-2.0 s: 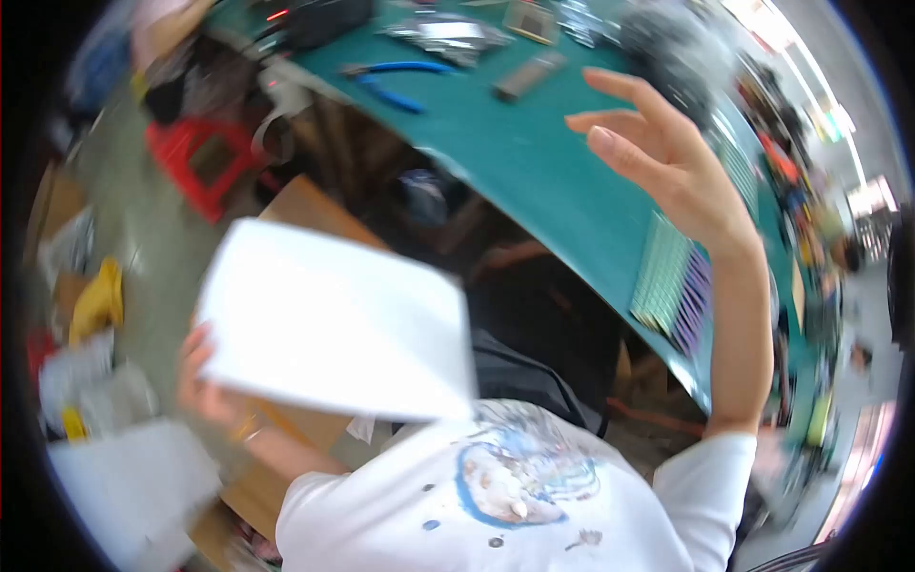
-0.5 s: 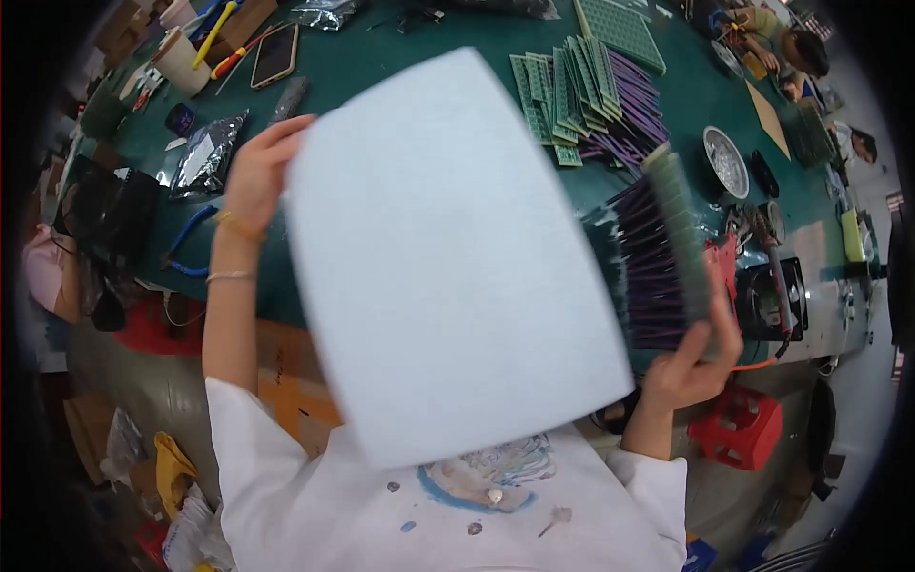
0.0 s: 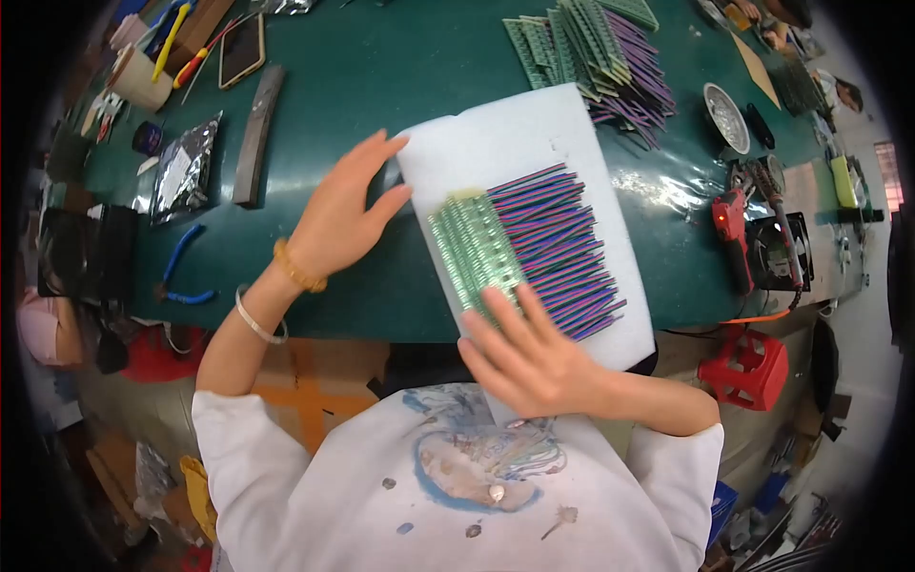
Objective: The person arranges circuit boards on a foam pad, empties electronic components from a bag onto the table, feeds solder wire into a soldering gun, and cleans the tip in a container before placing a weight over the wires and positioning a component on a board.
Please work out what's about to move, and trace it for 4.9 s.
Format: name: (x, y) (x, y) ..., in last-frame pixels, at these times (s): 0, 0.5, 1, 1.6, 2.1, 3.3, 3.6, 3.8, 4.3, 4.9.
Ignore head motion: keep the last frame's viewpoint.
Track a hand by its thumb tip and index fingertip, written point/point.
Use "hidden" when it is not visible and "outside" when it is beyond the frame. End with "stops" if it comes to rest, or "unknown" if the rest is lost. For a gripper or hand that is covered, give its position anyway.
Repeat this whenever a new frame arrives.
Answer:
white foam pad: (526, 243) (523, 254) (488, 265) (524, 234) (557, 245) (600, 228) stops
stack of green circuit board strips with purple wires: (512, 255) (509, 272) (509, 272) (546, 274) (592, 272) (522, 216) (442, 205) (474, 228) (549, 216) (545, 230)
single green circuit board strip with purple wires: hidden hidden hidden hidden hidden (791, 188) (558, 214) (581, 234) (724, 192) (541, 222)
left hand: (396, 190)/(401, 144) (474, 378)/(475, 362) (445, 392)/(447, 358) (606, 369)/(613, 367) (461, 345)/(469, 287) (472, 162)/(464, 142) (403, 148)/(399, 132) (431, 194)/(424, 181) (499, 171)/(485, 150) (486, 185)/(476, 180)
right hand: (490, 364)/(481, 345) (628, 201)/(651, 143) (540, 75)/(548, 20) (560, 359)/(541, 259) (614, 331)/(616, 252) (759, 260)/(789, 225) (608, 284)/(601, 234) (628, 276)/(617, 238) (731, 257)/(744, 219) (526, 327)/(559, 248)

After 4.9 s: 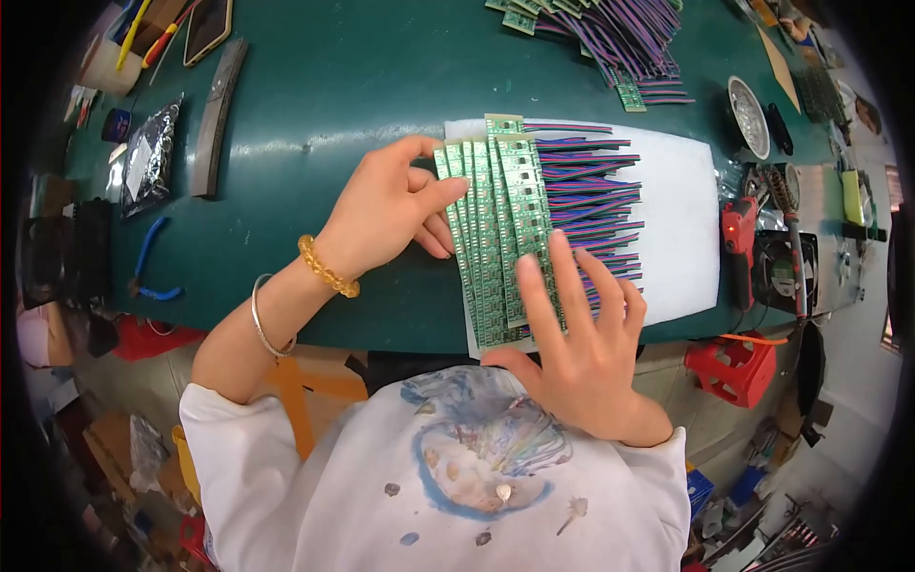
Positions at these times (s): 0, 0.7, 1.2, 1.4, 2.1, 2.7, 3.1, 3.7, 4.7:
single green circuit board strip with purple wires: (526, 229) (543, 235) (539, 242) (538, 247) (544, 247) (576, 214) (538, 239) (567, 225) (559, 241)
left hand: (462, 181)/(453, 170) (457, 184)/(451, 180) (450, 212)/(439, 202) (444, 171)/(440, 144) (469, 145)/(473, 114) (496, 110)/(484, 123) (524, 136)/(509, 129) (518, 101)/(499, 119) (540, 142)/(530, 145)
right hand: (499, 346)/(544, 262) (530, 346)/(509, 316) (529, 357)/(519, 314) (529, 358)/(524, 313) (541, 348)/(544, 316) (589, 312)/(604, 291) (543, 330)/(563, 290) (601, 313)/(599, 296) (581, 346)/(586, 328)

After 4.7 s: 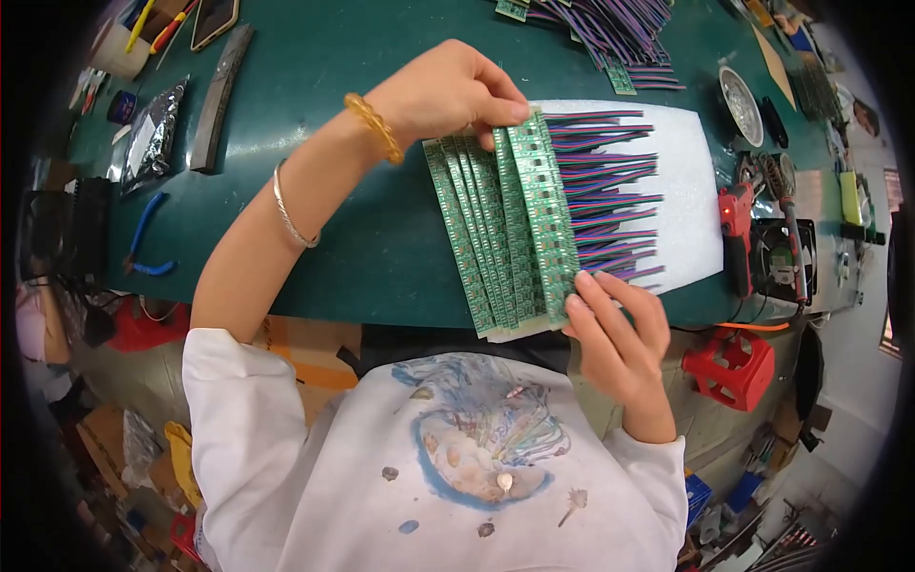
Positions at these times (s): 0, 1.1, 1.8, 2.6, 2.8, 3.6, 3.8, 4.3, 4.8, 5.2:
stack of green circuit board strips with purple wires: (536, 214) (534, 218) (543, 216) (539, 216) (558, 220) (539, 212) stops
single green circuit board strip with purple wires: (548, 207) (537, 211) (554, 206) (563, 204) (581, 209) (551, 202) (552, 200) (558, 202) (568, 203) (555, 204)
left hand: (528, 112)/(519, 119) (490, 127)/(489, 118) (503, 124)/(509, 112) (500, 115)/(510, 104) (508, 113)/(519, 101) (497, 111)/(502, 96) (500, 113)/(502, 98) (500, 111)/(505, 104) (503, 112)/(515, 102) (499, 113)/(503, 103)
right hand: (573, 317)/(578, 297) (546, 320)/(569, 290) (574, 315)/(591, 288) (552, 325)/(590, 284) (570, 332)/(612, 292) (550, 311)/(580, 275) unknown

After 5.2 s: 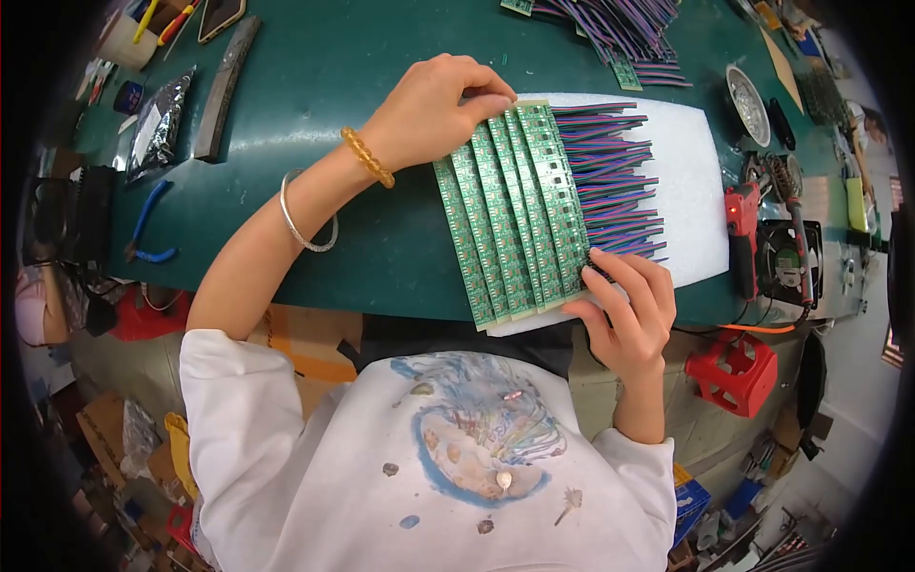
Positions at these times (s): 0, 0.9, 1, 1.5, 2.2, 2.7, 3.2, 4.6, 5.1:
left hand: (503, 104)/(507, 94) (527, 103)/(516, 100) (524, 103)/(517, 98) (522, 112)/(518, 106) (497, 112)/(504, 83) (453, 179)/(481, 107) (458, 183)/(480, 108) outside outside
right hand: (568, 300)/(593, 270) (571, 300)/(594, 268) (575, 302)/(599, 269) (580, 300)/(602, 267) (576, 308)/(603, 271) (527, 316)/(519, 289) (555, 330)/(574, 290) (680, 248)/(681, 235) (682, 244)/(682, 230)

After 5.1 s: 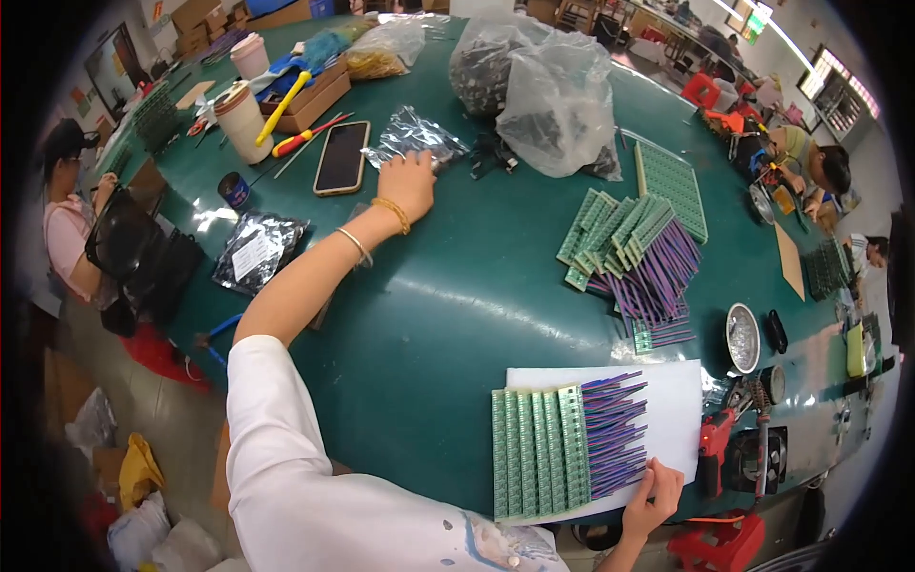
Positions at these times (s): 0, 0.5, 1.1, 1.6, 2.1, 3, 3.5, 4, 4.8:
silvery antistatic bag with white label: (417, 140) (496, 320) (510, 349) (475, 302) (456, 266) (445, 262) (441, 244) (439, 234) (441, 215)
left hand: (430, 179)/(425, 158) (469, 360)/(485, 336) (463, 349)/(485, 332) (458, 284)/(461, 275) (432, 236)/(441, 242) (387, 232)/(407, 232) (389, 274)/(402, 262) (387, 272)/(399, 258) (382, 264)/(395, 254)

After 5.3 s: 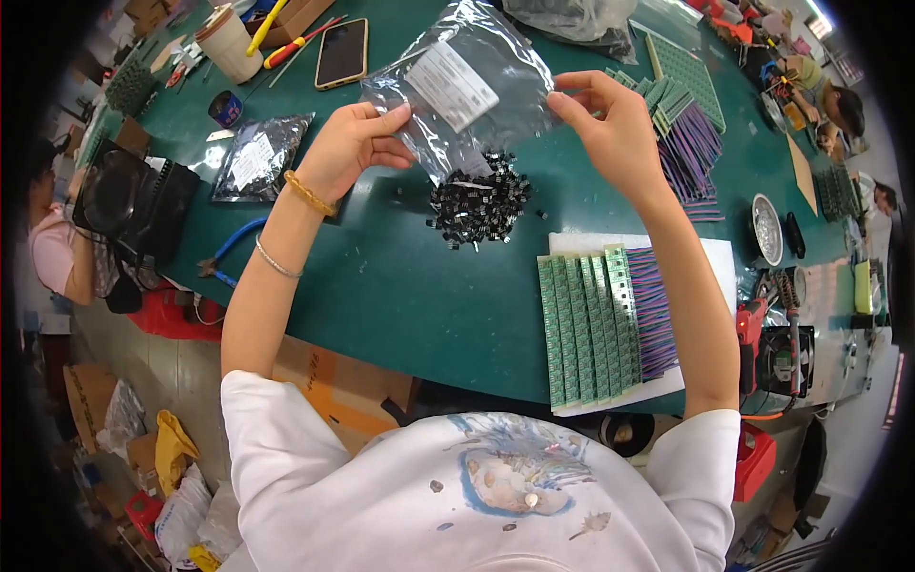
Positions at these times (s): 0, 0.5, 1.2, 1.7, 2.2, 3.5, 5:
silvery antistatic bag with white label: (460, 86) (360, 55) (360, 55) (360, 55) (360, 55) (360, 55) hidden
left hand: (403, 109)/(410, 120) (387, 101)/(390, 98) (478, 289)/(488, 284) (459, 409)/(449, 415) (370, 380)/(381, 373) (377, 377)/(381, 375) (605, 442)/(598, 447)
right hand: (551, 103)/(557, 97) (725, 319)/(709, 292) (735, 416)/(739, 414) (587, 408)/(586, 408) (607, 374)/(605, 363) (592, 366)/(589, 359) (619, 525)/(618, 526)

